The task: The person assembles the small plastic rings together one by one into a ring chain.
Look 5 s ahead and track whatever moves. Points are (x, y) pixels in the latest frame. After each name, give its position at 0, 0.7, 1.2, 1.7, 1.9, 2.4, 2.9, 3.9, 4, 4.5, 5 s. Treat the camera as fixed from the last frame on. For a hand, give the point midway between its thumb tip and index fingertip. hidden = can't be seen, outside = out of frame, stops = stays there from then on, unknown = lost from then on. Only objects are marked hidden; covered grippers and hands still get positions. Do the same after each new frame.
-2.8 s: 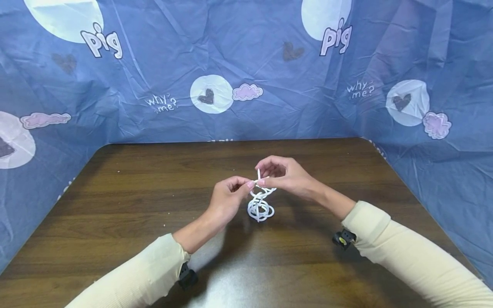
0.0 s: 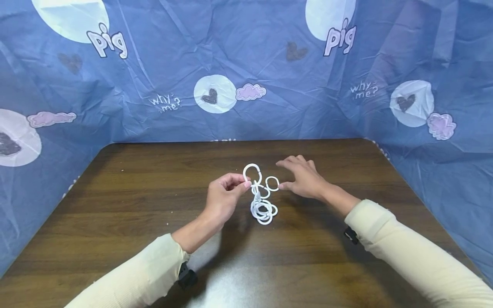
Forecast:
white plastic ring: (252, 175) (253, 175) (252, 174) (251, 174) (252, 174) (253, 174) (256, 175) (261, 180) (259, 180) (261, 189) (256, 189)
white plastic ring: (272, 183) (272, 183) (272, 183) (275, 182) (276, 180) (277, 173) (274, 174) (269, 178) (269, 174) (266, 171) (262, 175)
right hand: (273, 174) (266, 180) (265, 182) (268, 183) (270, 180) (269, 174) (266, 174) (261, 177) (261, 174) (258, 171) (253, 174)

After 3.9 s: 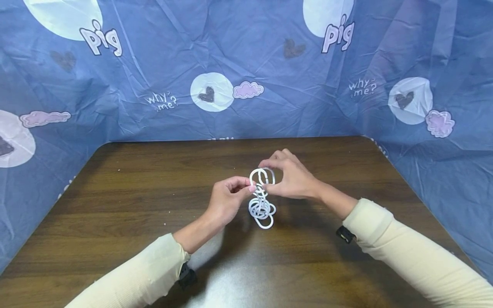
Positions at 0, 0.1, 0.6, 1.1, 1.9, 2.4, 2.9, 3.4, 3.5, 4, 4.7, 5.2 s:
white plastic ring: (259, 179) (257, 180) (259, 188) (254, 189) (245, 190) stops
white plastic ring: (267, 177) (267, 174) (263, 170) (260, 174) (248, 175) (247, 175) (246, 176) (247, 176) stops
white plastic ring: (260, 191) (260, 191) (260, 191) (260, 191) (260, 191) (260, 191) (260, 191) (260, 191) (259, 190) (264, 191) (271, 193) (271, 178)
left hand: (252, 185) (252, 186) (250, 187) (250, 181) (241, 174) stops
right hand: (258, 177) (258, 174) (255, 170) (251, 174) (259, 166) (265, 173) (264, 178) (259, 185) (257, 186) (258, 190) (266, 192) (265, 177)

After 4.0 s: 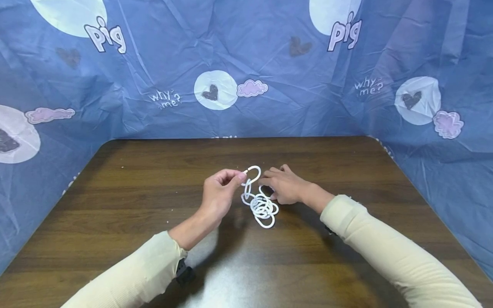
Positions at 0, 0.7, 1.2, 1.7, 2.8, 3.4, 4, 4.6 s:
white plastic ring chain: (262, 207) (262, 207) (261, 207) (262, 207) (262, 206) (263, 206) (257, 200) (230, 197)
white plastic ring: (247, 189) (248, 190) (249, 190) (251, 191) (253, 194) (250, 192) (248, 190) (202, 187)
white plastic ring: (252, 175) (253, 176) (253, 177) (256, 177) (256, 180) (264, 184) (248, 176) (195, 174)
white plastic ring: (267, 191) (274, 193) (274, 178) (274, 165) (258, 170) (258, 170) (243, 158) (186, 161)
left hand: (243, 174) (243, 175) (243, 175) (246, 175) (247, 176) (245, 172) (238, 159) (185, 160)
right hand: (261, 189) (269, 192) (269, 177) (269, 161) (253, 167) (252, 169) (249, 163) (279, 161)

